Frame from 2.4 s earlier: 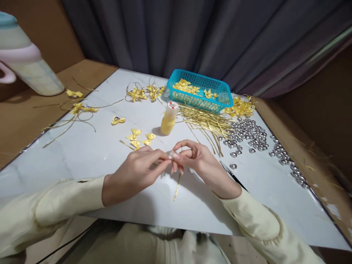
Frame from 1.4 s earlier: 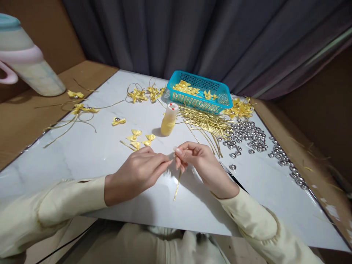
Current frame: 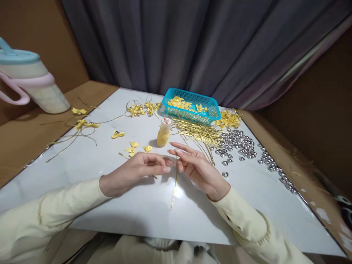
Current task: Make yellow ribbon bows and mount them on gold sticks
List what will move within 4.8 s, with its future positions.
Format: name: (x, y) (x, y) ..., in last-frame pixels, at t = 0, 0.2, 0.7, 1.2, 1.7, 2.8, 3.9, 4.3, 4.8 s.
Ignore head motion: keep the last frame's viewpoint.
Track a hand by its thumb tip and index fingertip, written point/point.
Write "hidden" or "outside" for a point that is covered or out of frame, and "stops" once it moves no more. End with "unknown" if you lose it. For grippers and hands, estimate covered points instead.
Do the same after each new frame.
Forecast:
left hand: (170, 169)/(166, 173) (178, 186)/(171, 189) (171, 175)/(165, 178) (167, 167)/(162, 173) (162, 168)/(162, 173) stops
right hand: (176, 152)/(172, 144) (170, 155)/(165, 144) (176, 154)/(177, 149) (176, 168)/(183, 167) (172, 172)/(180, 170) stops

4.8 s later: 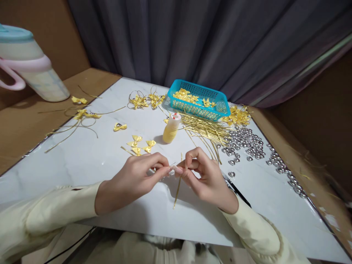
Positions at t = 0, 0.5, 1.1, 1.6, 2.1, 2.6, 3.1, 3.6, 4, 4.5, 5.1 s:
left hand: (167, 164)/(167, 171) (167, 165)/(168, 170) (167, 166)/(168, 170) (166, 166)/(167, 170) (167, 166)/(168, 171) (166, 166)/(167, 171) (168, 168)/(168, 174) (170, 172)/(167, 178) (173, 175)/(166, 178) (173, 173)/(166, 175) (174, 176)/(166, 176)
right hand: (178, 168)/(189, 168) (178, 168)/(188, 169) (178, 169)/(189, 169) (178, 169)/(189, 169) (178, 168)/(189, 169) (179, 167)/(190, 169) (175, 167)/(188, 166) (173, 163)/(183, 160) (173, 162)/(180, 160) (176, 159)/(183, 155) (173, 161)/(182, 156)

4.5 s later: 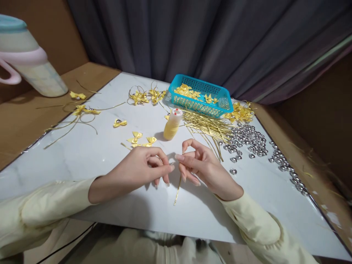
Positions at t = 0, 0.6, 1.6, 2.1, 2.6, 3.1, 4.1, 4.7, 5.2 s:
right hand: (178, 156)/(184, 152) (175, 158)/(183, 153) (173, 157)/(183, 153) (173, 157)/(183, 153) (173, 157)/(183, 155) (172, 158)/(182, 155) (170, 159)/(172, 157) (171, 156)/(174, 152) (172, 159)/(173, 152)

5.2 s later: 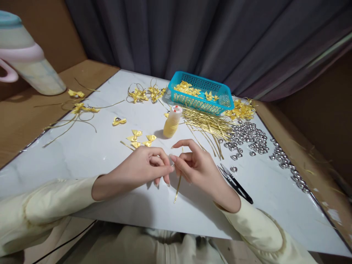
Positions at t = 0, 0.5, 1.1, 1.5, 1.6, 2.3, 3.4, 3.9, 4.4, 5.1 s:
right hand: (172, 157)/(173, 150) (172, 158)/(171, 150) (171, 150)/(171, 151) (173, 149)/(172, 152) (175, 148)/(173, 151) (178, 163)/(176, 161) (176, 167)/(178, 168) (175, 170)/(179, 170) (174, 168)/(178, 168) (173, 168)/(180, 162)

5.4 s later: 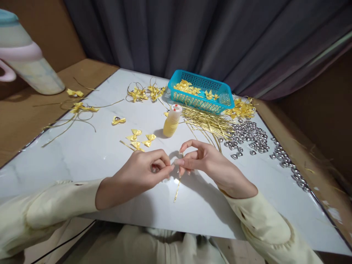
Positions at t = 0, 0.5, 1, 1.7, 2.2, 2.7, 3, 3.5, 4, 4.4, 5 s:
left hand: (172, 167)/(168, 172) (175, 168)/(170, 173) (174, 169)/(169, 172) (175, 168)/(170, 172) (174, 169)/(170, 171) (175, 169)/(168, 171) (174, 169)/(168, 172) (178, 176)/(172, 180) stops
right hand: (173, 165)/(182, 153) (173, 159)/(181, 153) (173, 156)/(177, 152) (175, 159)/(177, 152) (174, 150)/(178, 151) (175, 147)/(177, 155) (181, 146)/(179, 151) (185, 163)/(177, 169) (186, 166)/(179, 174) (185, 166)/(180, 176) (185, 164)/(181, 173)

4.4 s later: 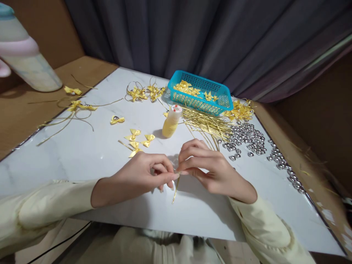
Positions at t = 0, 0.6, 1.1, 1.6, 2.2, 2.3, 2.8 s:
left hand: (178, 176)/(171, 180) (178, 174)/(171, 179) (178, 174)/(171, 179) (176, 169)/(170, 174) (175, 135)/(182, 109) (175, 130)/(186, 112) (181, 122)/(187, 111)
right hand: (184, 167)/(179, 177) (185, 165)/(180, 174) (192, 150)/(186, 157) (239, 138)/(239, 140) (346, 137)/(325, 136) outside/(339, 152) (334, 175)/(320, 179)

